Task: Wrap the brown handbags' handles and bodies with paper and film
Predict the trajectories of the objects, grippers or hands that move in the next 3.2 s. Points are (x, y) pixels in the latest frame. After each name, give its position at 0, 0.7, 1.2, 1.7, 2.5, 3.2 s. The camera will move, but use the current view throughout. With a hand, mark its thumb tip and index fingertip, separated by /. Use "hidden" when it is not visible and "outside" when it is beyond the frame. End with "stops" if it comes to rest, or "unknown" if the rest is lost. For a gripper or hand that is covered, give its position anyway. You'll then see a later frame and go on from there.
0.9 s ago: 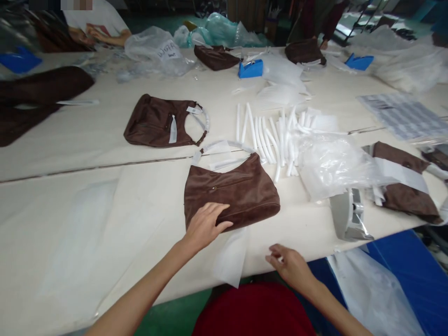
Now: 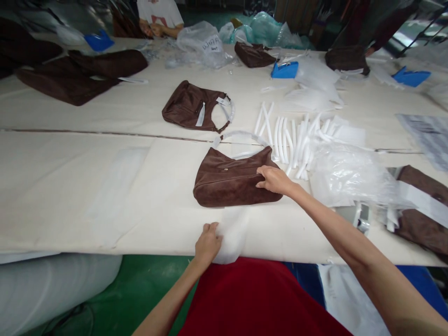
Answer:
brown handbag with wrapped handle: (234, 179) (240, 177) (242, 177) (242, 177) (240, 181) (245, 183)
left hand: (217, 232)/(220, 222) (229, 198)/(232, 189) (218, 190)/(221, 195) (209, 193)/(214, 199) (198, 198)/(213, 194) (237, 203)/(244, 191)
right hand: (257, 185)/(258, 179) (267, 196)/(265, 190) (269, 199)/(255, 197) (275, 200)/(259, 197) (279, 199)/(262, 197) (270, 202)/(258, 189)

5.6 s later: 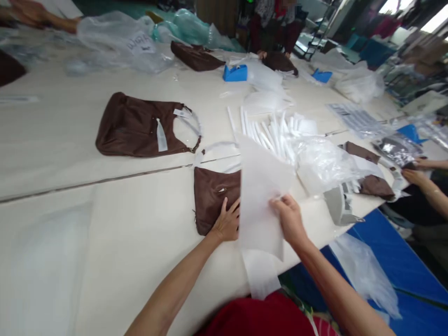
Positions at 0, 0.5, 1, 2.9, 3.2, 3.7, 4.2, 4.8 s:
brown handbag with wrapped handle: (221, 199) (221, 199) (233, 191) (241, 192) stops
white foam sheet: (263, 196) (317, 262) (250, 217) (266, 215) stops
white foam stick: hidden hidden hidden (289, 156) (326, 192) (244, 218) (254, 217) (253, 214)
left hand: (243, 219)/(244, 207) (244, 214)/(251, 205) (243, 208)/(248, 205) unknown
right hand: (270, 204)/(268, 199) (326, 257)/(324, 255) (244, 212)/(246, 205) (291, 161)/(290, 163) (307, 211)/(302, 211) (217, 234)/(220, 236) (222, 232)/(223, 237) (284, 206)/(284, 205)

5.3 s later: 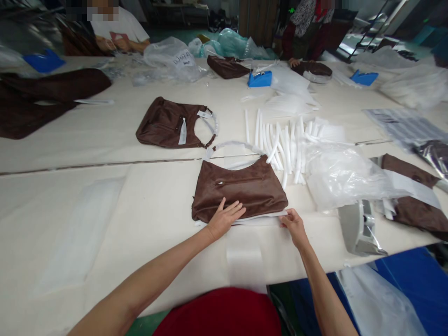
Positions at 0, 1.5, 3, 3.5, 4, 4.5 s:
long white wrapping strip: (244, 257) (235, 160) (236, 182) (238, 182) (239, 184) (241, 196)
left hand: (227, 215)/(244, 210) (236, 226)/(247, 214) (240, 226)/(244, 212) (242, 223)/(242, 202) (242, 221)/(244, 203) (234, 216)/(241, 205)
right hand: (283, 215)/(287, 215) (236, 158)/(239, 156) (253, 195)/(237, 195) (252, 198)/(238, 197) (262, 246)/(247, 244) (249, 199)/(249, 204)

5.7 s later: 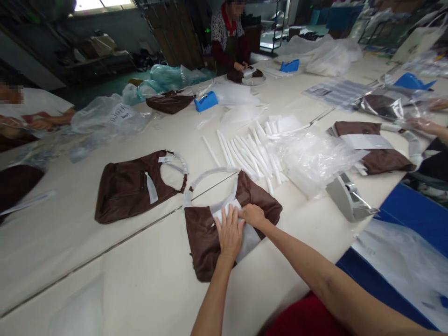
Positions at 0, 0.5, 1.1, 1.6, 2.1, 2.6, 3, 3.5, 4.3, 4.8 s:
piece of clear tape: hidden hidden (358, 193) (367, 221) (313, 211) (223, 203) (224, 201) hidden hidden hidden
piece of clear tape: hidden hidden hidden hidden hidden hidden hidden hidden (358, 194) (373, 222)
left hand: (240, 221)/(237, 208) (238, 215)/(232, 201) (241, 214)/(233, 201) (243, 213)/(234, 200) (239, 218)/(234, 206) (243, 220)/(236, 208) (244, 221)/(238, 208) (238, 217)/(233, 208) (241, 214)/(234, 201) (242, 214)/(234, 201)
right hand: (235, 212)/(240, 218) (322, 207)/(320, 212) (359, 196)/(359, 200) (376, 215)/(378, 221) (314, 213)/(320, 219) (232, 205)/(234, 206) (225, 202)/(223, 197) (238, 208)/(231, 201) (358, 197)/(360, 201) (376, 214)/(380, 220)

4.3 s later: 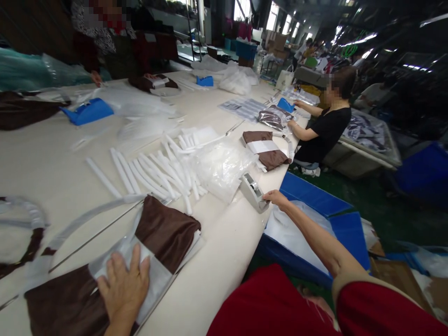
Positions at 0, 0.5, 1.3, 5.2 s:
piece of clear tape: (260, 194) (271, 214) (118, 265) hidden
left hand: (145, 261)/(134, 247) (147, 260)/(134, 247) (153, 265)/(138, 256) unknown
right hand: (261, 196)/(263, 200) (272, 207)/(275, 211) (128, 259)/(139, 260) unknown

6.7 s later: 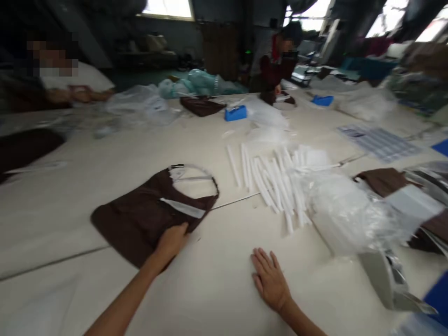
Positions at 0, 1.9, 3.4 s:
brown handbag with white tag: (146, 222) (221, 294) (231, 334)
left hand: (198, 239)/(197, 237) outside (257, 238)/(259, 234)
right hand: (256, 275)/(250, 257) (310, 286)/(304, 277) (295, 322)/outside

